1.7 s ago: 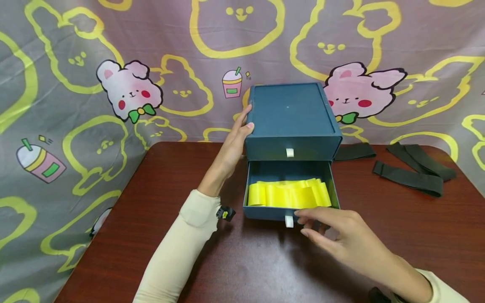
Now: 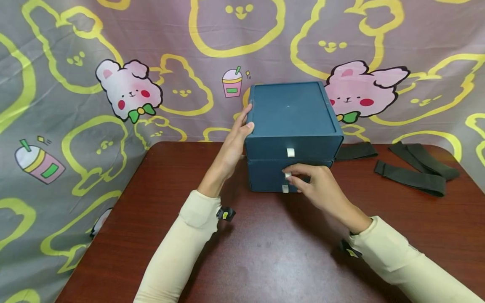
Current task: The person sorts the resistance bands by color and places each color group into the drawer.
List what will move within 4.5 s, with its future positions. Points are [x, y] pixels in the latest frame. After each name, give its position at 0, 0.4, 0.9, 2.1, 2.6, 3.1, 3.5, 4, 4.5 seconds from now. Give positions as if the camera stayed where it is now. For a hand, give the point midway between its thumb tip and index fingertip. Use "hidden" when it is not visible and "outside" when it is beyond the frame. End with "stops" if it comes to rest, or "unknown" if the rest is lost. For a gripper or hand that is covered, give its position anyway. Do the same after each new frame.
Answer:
blue drawer with white pull tab: [286, 186] [286, 186] [286, 186] [285, 185] [288, 197] [288, 207] stops
right hand: [285, 176] [287, 175] [296, 187] [283, 191] [283, 212] [282, 232] [282, 236] [293, 230] [335, 194]

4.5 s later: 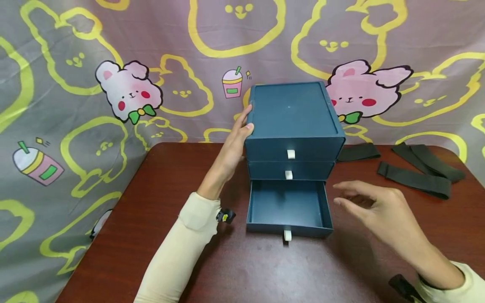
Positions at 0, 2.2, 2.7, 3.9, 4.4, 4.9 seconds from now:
black resistance band: [415, 179] hidden [412, 177] [396, 165] [366, 185] [301, 199]

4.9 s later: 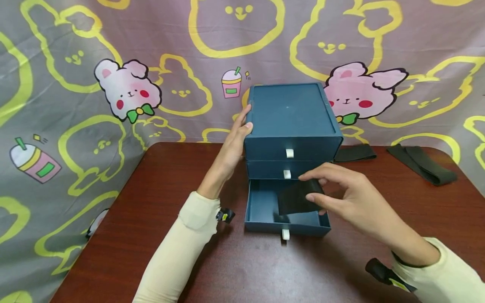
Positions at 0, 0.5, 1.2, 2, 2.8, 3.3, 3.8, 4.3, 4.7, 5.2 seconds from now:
black resistance band: [300, 197] [268, 199] [262, 202] [286, 207] stops
right hand: [303, 189] [269, 190] [258, 191] [297, 196] [313, 192] [346, 171] [361, 153] [362, 147] [364, 148] [366, 154]

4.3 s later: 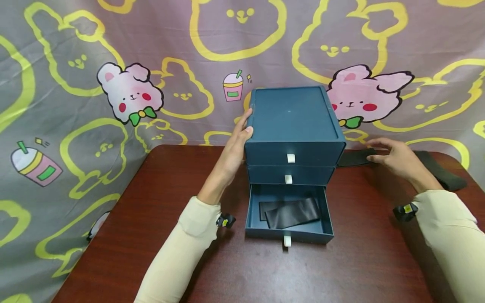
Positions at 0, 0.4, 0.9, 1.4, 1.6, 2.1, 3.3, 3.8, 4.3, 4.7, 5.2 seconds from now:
black resistance band: [356, 157] [357, 157] [358, 159] [359, 160] [359, 161] [359, 159] [371, 160] [381, 167] [361, 181] [318, 195] [275, 202]
right hand: [367, 151] [369, 152] [370, 158] [374, 161] [374, 161] [369, 156] [381, 152] [390, 159] [370, 180] [326, 193] [279, 198]

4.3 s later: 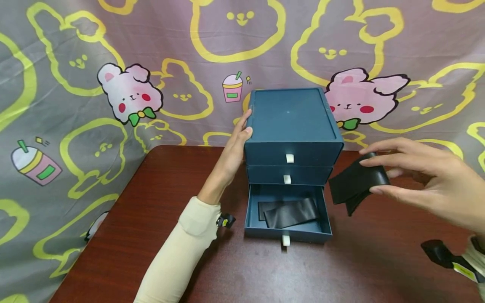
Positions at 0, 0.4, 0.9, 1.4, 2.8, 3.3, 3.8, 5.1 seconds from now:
black resistance band: [358, 181] [316, 194] [273, 201] [261, 205] [283, 212] stops
right hand: [367, 181] [324, 193] [278, 198] [257, 198] [301, 210] [322, 200] [370, 179] [441, 174]

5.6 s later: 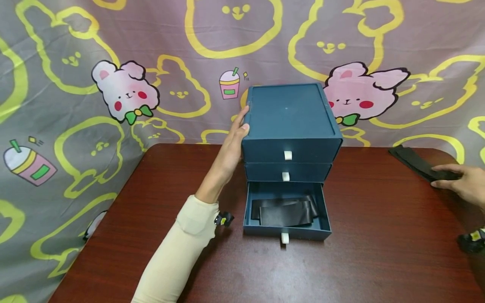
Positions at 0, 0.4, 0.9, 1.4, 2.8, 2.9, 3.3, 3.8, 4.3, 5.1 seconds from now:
black resistance band: [423, 165] [423, 165] [423, 165] [422, 161] [370, 175] [364, 178] [318, 194] [271, 200] [257, 203] [282, 211]

